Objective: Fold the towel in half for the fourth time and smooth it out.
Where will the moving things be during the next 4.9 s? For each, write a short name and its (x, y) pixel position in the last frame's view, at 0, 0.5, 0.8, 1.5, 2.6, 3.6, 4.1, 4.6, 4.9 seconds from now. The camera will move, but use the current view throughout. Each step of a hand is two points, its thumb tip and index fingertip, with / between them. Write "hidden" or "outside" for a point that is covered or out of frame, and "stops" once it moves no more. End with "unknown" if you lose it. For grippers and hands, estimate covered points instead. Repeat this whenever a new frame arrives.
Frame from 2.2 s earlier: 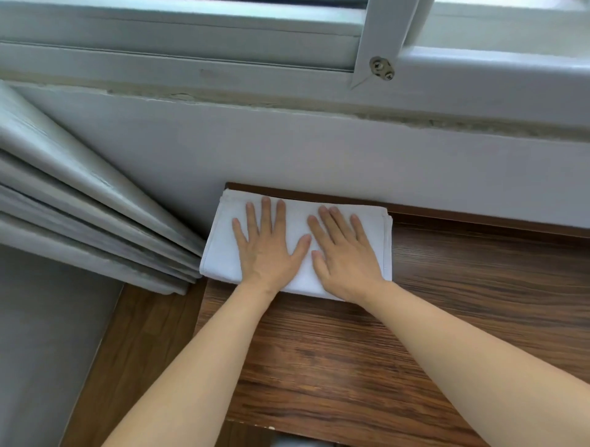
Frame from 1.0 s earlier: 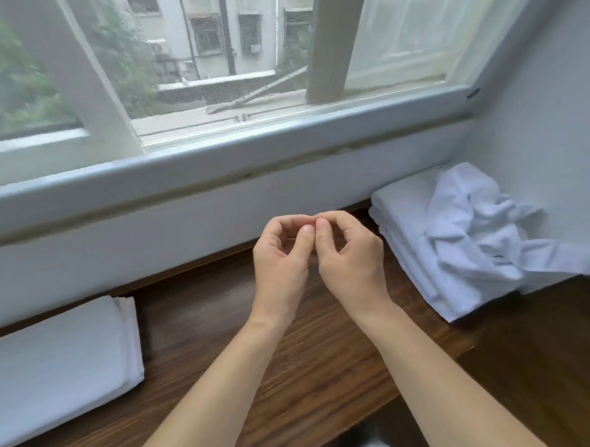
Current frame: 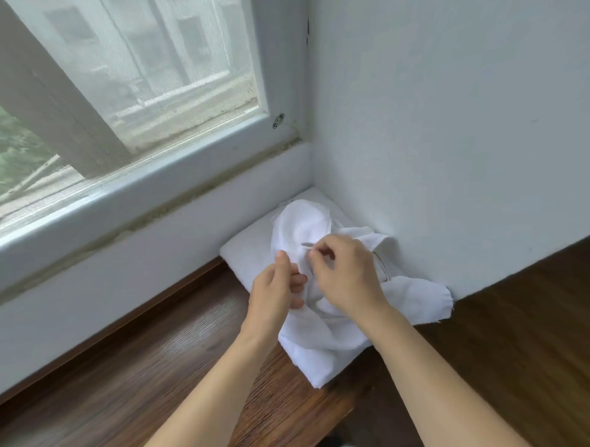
white hand towel: (312, 258) (289, 274) (269, 286) (39, 329) outside hidden outside outside outside
left hand: (283, 248)/(306, 272) (238, 249)/(247, 246) (158, 251)/(166, 244) outside unknown
right hand: (314, 251)/(315, 260) (316, 263)/(323, 224) (339, 223)/(329, 224) outside outside unknown

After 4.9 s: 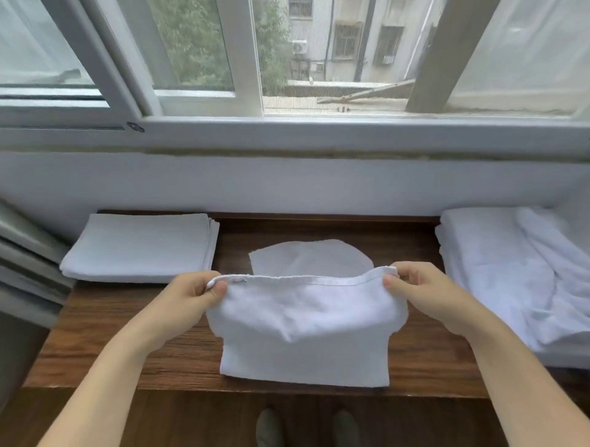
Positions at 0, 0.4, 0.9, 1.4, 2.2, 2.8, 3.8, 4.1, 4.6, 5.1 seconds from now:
white hand towel: (307, 318) (305, 303) (305, 304) (306, 301) (308, 304) (302, 296) (322, 235) (329, 213) (319, 234) (310, 198)
left hand: (225, 281)/(226, 299) (251, 248)/(244, 259) (262, 249)/(265, 254) (258, 251)/(260, 253) (259, 251)/(260, 254) (232, 242)/(235, 242) (218, 187)/(218, 175) (213, 153)/(215, 163) (212, 163)/(215, 174) (207, 140)/(210, 148)
right hand: (382, 274)/(375, 286) (357, 239)/(356, 252) (348, 246)/(349, 245) (358, 240)/(360, 237) (359, 243)/(362, 239) (372, 236)/(370, 237) (428, 187)/(424, 188) (446, 161)/(446, 154) (423, 175)/(426, 173) (408, 145)/(406, 147)

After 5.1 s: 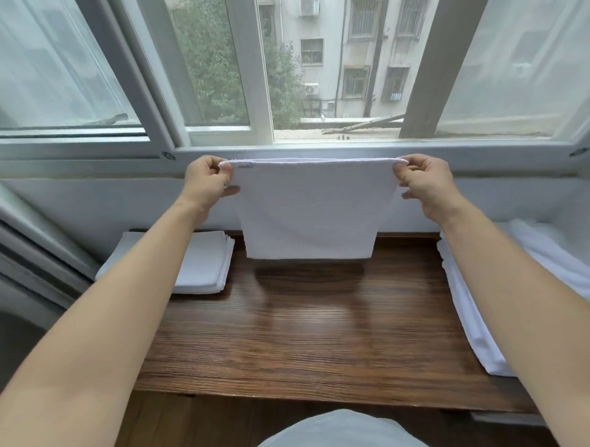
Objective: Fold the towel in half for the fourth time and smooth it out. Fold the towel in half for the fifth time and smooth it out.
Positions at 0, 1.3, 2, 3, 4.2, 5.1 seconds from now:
white hand towel: (312, 208) (313, 302) (313, 308) (313, 308) (313, 310) (313, 305)
left hand: (227, 163)/(229, 169) (250, 270)/(250, 272) (307, 306)/(307, 287) (313, 301)/(311, 281) (265, 293)/(257, 295) (262, 283)/(258, 286)
right hand: (395, 163)/(394, 165) (376, 275)/(373, 279) (312, 312)/(314, 289) (314, 296)/(319, 276) (359, 296)/(371, 305) (360, 288)/(366, 295)

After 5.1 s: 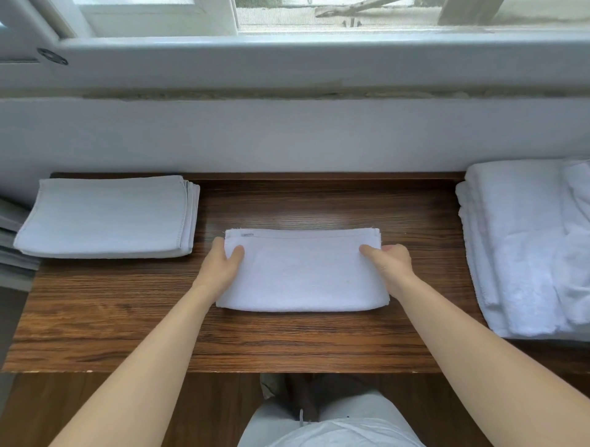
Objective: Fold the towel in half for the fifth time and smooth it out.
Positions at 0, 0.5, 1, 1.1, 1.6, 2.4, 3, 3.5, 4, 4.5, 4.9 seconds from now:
white hand towel: (303, 269) (311, 270) (265, 236) (234, 226) (125, 220) (146, 221) (151, 220) stops
left hand: (239, 246)/(235, 247) (243, 239)/(239, 232) (159, 205)/(162, 206) (112, 196)/(117, 197) outside (27, 185)/(34, 192) (36, 178)/(33, 178) (69, 195)/(62, 171) (99, 204)/(65, 175) (96, 201)/(54, 174) (135, 186)/(139, 200)
right hand: (361, 247)/(368, 256) (374, 236)/(373, 241) (339, 189)/(338, 200) (306, 174)/(308, 190) (164, 172)/(173, 188) (175, 180)/(185, 194) (169, 200)/(173, 213) (124, 205)/(135, 191) (120, 212)/(134, 179) (139, 208)/(152, 176) (165, 207)/(170, 190)

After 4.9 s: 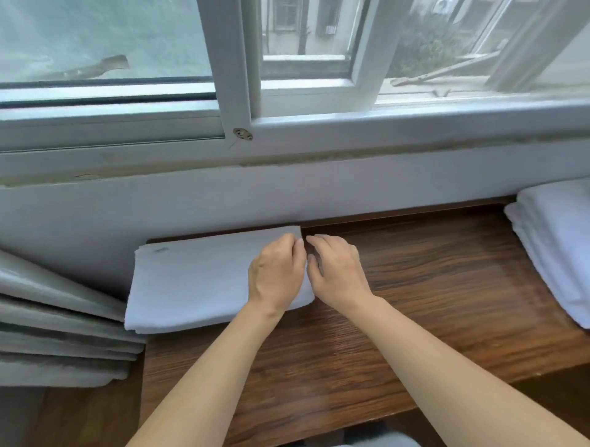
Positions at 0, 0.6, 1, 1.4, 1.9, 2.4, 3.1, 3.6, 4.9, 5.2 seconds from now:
small white towel: hidden outside outside outside outside outside (493, 236) (512, 243) (515, 246) (475, 242)
left hand: (295, 242)/(294, 255) (513, 210)/(515, 205) outside outside outside outside (514, 225)/(530, 214) (456, 264)/(454, 271) (411, 245)/(408, 243) (385, 267)/(414, 253)
right hand: (313, 258)/(310, 241) (528, 219)/(515, 206) outside outside outside outside (583, 261)/(582, 263) outside outside (589, 187)/(581, 187)

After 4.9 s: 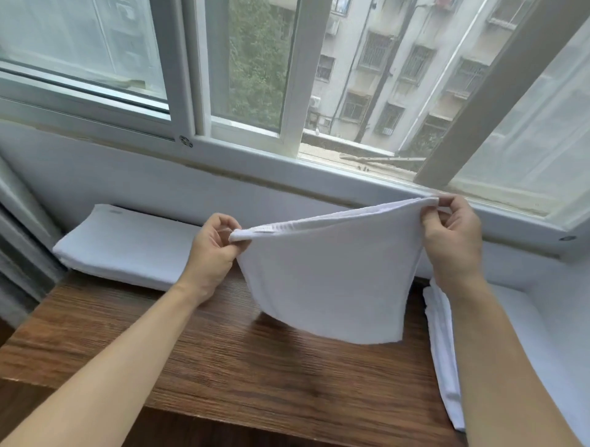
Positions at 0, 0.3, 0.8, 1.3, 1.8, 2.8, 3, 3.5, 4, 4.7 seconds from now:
small white towel: (332, 272) (321, 266) (319, 295) (321, 295) (318, 310) (306, 312) (306, 310) (314, 316) (321, 308) (337, 299)
left hand: (252, 242)/(240, 233) (232, 256)/(249, 247) (247, 280)/(259, 276) (247, 281)/(259, 277) (256, 295)/(276, 291) (286, 270)/(289, 275) (287, 275)/(293, 271) (302, 280)/(307, 284) (304, 274)/(307, 269) (342, 282)/(337, 263)
right hand: (428, 200)/(424, 203) (409, 250)/(397, 245) (377, 267)/(373, 263) (386, 274)/(386, 265) (354, 266)/(351, 279) (296, 269)/(294, 274) (302, 267)/(302, 269) (306, 277)/(306, 278) (310, 269)/(305, 268) (342, 283)/(350, 267)

